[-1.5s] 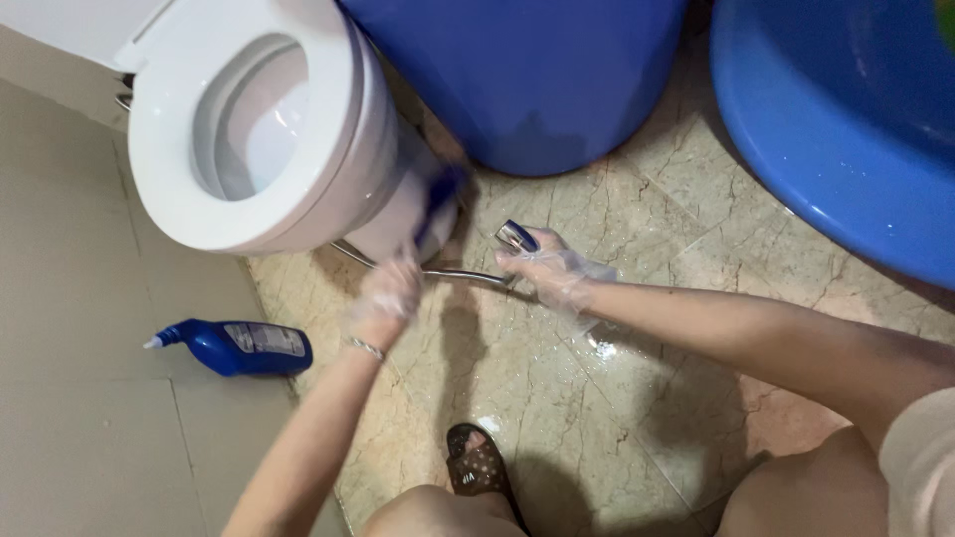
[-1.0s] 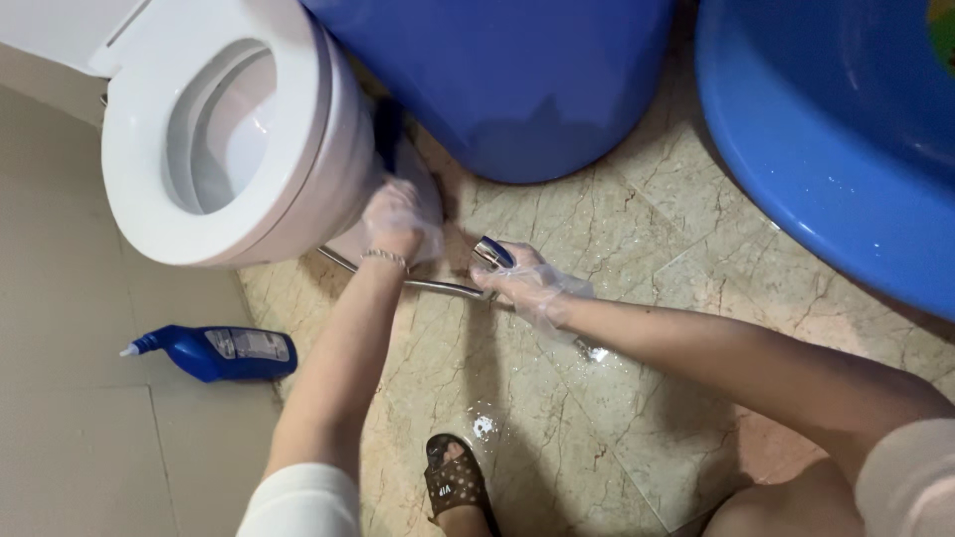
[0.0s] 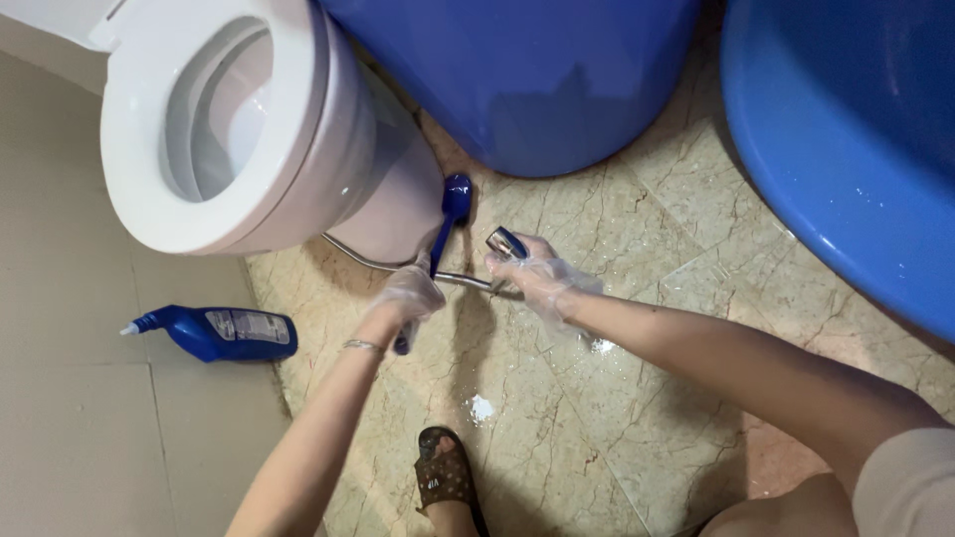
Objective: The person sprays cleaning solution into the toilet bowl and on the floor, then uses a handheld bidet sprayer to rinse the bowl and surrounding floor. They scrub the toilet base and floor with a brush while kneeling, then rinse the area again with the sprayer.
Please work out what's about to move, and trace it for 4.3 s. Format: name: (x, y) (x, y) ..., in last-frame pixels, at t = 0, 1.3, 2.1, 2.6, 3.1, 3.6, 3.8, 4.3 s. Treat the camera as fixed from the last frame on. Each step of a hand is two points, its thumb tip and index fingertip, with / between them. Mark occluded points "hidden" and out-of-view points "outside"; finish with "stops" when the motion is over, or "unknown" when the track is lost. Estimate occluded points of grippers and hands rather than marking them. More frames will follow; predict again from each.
blue toilet brush: (436, 257) (410, 203) (385, 175) (416, 171) (412, 171) (402, 207) (405, 223) (401, 186)
chrome bidet sprayer with hose: (507, 249) (510, 252) (495, 258) (571, 222) (562, 220) (540, 218) (538, 215) (519, 234)
left hand: (423, 289)/(422, 256) (425, 249)/(421, 225) (414, 210)/(398, 177) (443, 180)/(431, 170) (424, 202)/(414, 187) (387, 282)/(397, 253) (397, 284)/(404, 259) (400, 254)/(401, 186)
right hand: (485, 263)/(488, 251) (490, 265)/(495, 252) (477, 272)/(480, 257) (538, 223)/(542, 235) (538, 226)/(550, 223) (518, 230)/(531, 216) (518, 231)/(528, 214) (504, 257)/(502, 236)

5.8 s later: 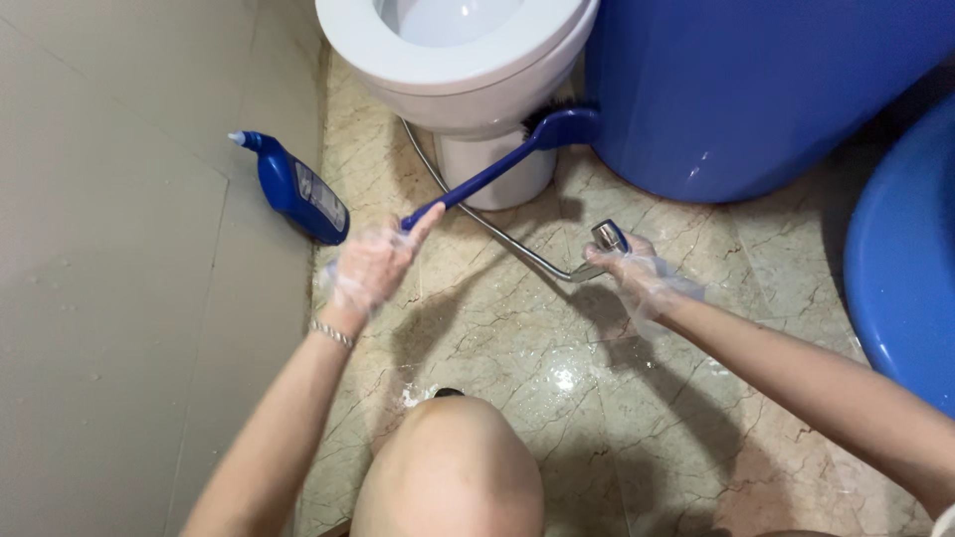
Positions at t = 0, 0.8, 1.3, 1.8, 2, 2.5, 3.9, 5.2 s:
blue toilet brush: (466, 189) (352, 169) (414, 175) (436, 184) (428, 230) (454, 255) (466, 260) (394, 86)
chrome bidet sprayer with hose: (609, 243) (646, 195) (636, 207) (611, 229) (595, 242) (595, 233) (584, 250) (545, 60)
left hand: (392, 239)/(439, 200) (264, 188)/(340, 153) (345, 203)/(393, 170) (380, 224)/(408, 195) (395, 246)/(422, 219) (435, 301)/(430, 278) (478, 272)/(479, 268) (437, 131)/(423, 111)
right hand: (584, 254)/(587, 247) (615, 196)/(622, 195) (613, 208)/(621, 214) (586, 235)/(587, 227) (571, 256)/(577, 247) (570, 242)/(577, 239) (559, 262)/(566, 258) (524, 102)/(536, 98)

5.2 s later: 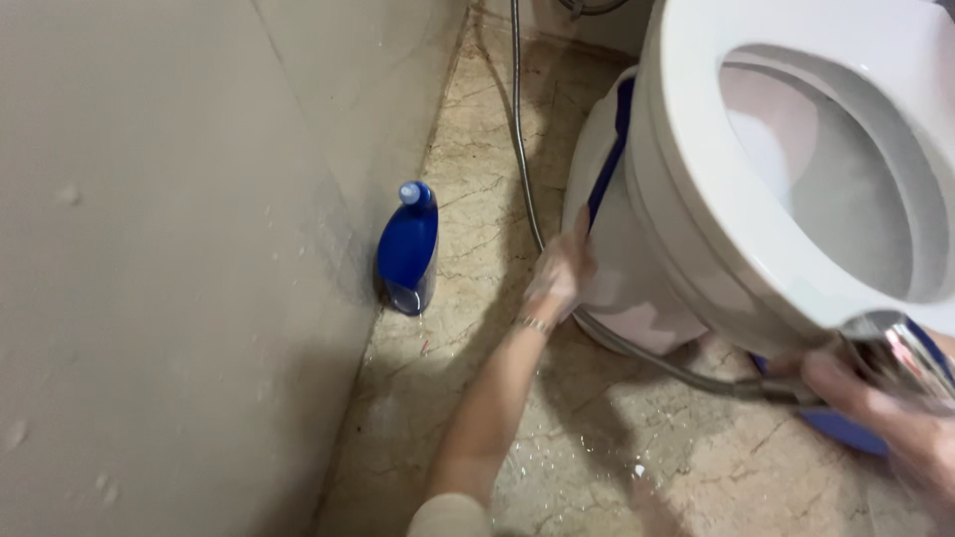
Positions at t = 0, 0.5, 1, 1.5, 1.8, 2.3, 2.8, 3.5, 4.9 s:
blue toilet brush: (600, 186) (564, 203) (536, 309) (484, 425) stops
chrome bidet sprayer with hose: (883, 362) (876, 385) (787, 417) outside outside outside outside outside outside
left hand: (586, 246)/(578, 206) (560, 226)/(554, 221) (518, 356)/(505, 318) (556, 433)/(495, 358) outside outside outside outside outside
right hand: (806, 379)/(809, 373) (815, 421)/(813, 390) (724, 403)/(716, 397) outside outside outside outside outside outside

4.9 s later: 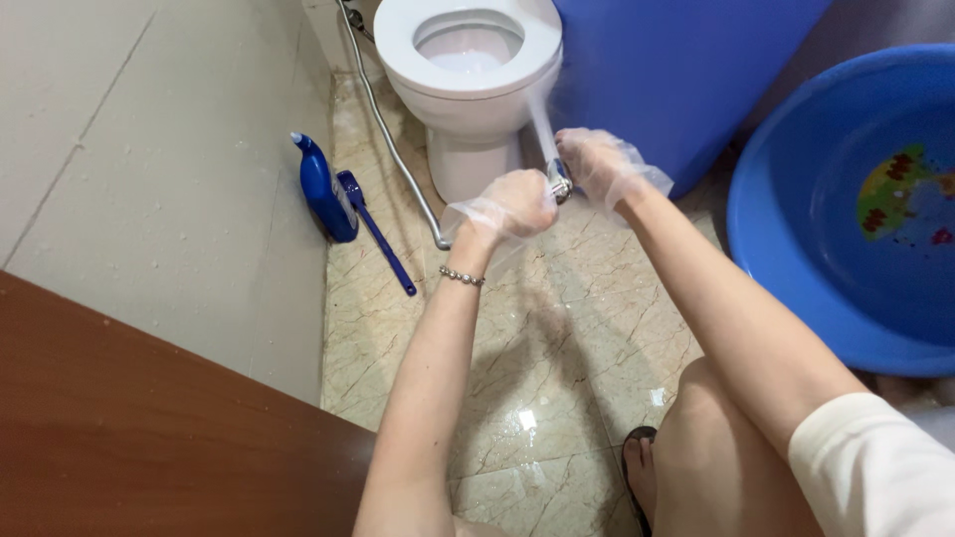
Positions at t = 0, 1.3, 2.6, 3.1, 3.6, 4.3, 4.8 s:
chrome bidet sprayer with hose: (557, 183) (525, 202) (496, 187) (568, 218) (561, 200) (515, 189) (410, 155)
left hand: (536, 208)/(535, 218) (513, 230)/(501, 239) (495, 218)/(492, 225) (549, 240)/(544, 245) (542, 222)/(542, 231) (505, 219)/(510, 225) (431, 182)/(424, 192)
right hand: (559, 151)/(550, 151) (562, 156)/(562, 157) (551, 164)/(551, 166) (586, 156)/(578, 164) (594, 142)/(574, 157) (568, 146)/(560, 153) (569, 141)/(559, 147)

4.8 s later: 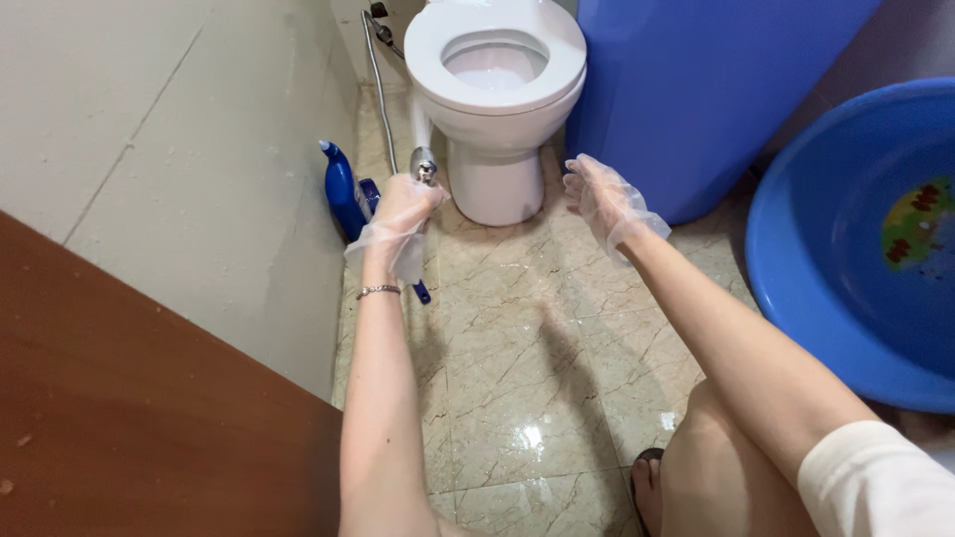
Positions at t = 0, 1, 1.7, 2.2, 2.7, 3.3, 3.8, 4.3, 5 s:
chrome bidet sprayer with hose: (424, 169) (522, 196) (433, 204) (399, 174) (458, 179) (510, 227) (430, 186) (528, 210) (574, 198)
left hand: (444, 195)/(437, 205) (508, 232)/(512, 238) (443, 233)/(449, 232) (415, 200)/(426, 199) (459, 209)/(458, 218) (496, 257)/(501, 259) (441, 217)/(447, 218) (518, 244)/(510, 250) (554, 223)/(557, 236)
right hand: (580, 158)/(570, 163) (602, 139)/(587, 151) (602, 141)/(589, 151) (601, 148)/(587, 158) (597, 148)/(587, 156) (603, 152)/(592, 159) (604, 155)/(592, 162) (596, 161)/(593, 167) (585, 190)/(581, 189)

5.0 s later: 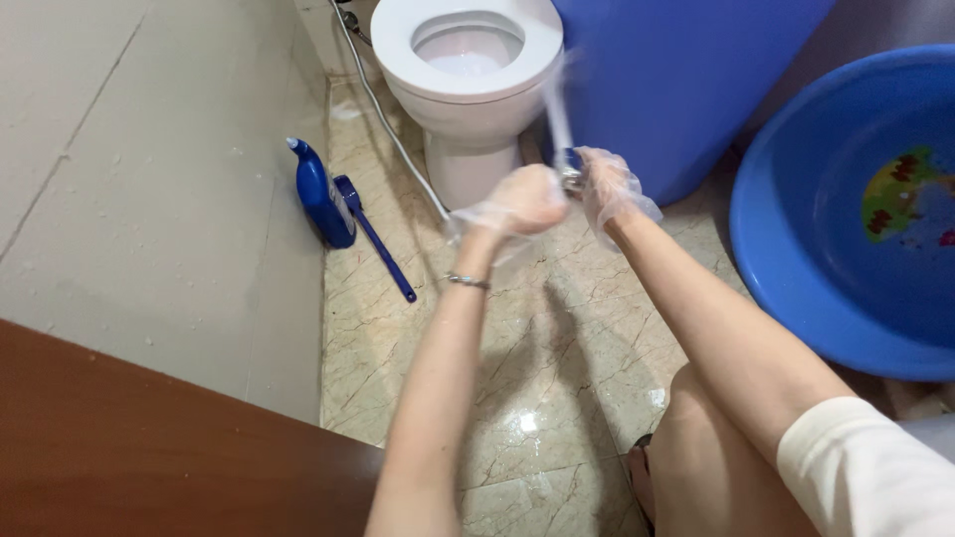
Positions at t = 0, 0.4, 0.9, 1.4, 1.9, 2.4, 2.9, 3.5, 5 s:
chrome bidet sprayer with hose: (570, 175) (510, 171) (431, 168) (398, 142) (489, 162) (535, 232) (518, 204) (456, 173) (542, 193)
left hand: (550, 202)/(552, 215) (500, 204)/(501, 210) (436, 204)/(444, 204) (412, 170)/(422, 171) (477, 193)/(481, 204) (509, 254)/(517, 255) (504, 235)/(497, 245) (448, 206)/(446, 216) (529, 221)/(521, 234)
right hand: (579, 166)/(575, 165) (588, 134)/(582, 137) (582, 134)/(577, 139) (590, 135)/(585, 140) (590, 140)/(583, 145) (585, 154)/(583, 157) (564, 156)/(562, 159) (540, 167)/(540, 173) (547, 172)/(541, 170)

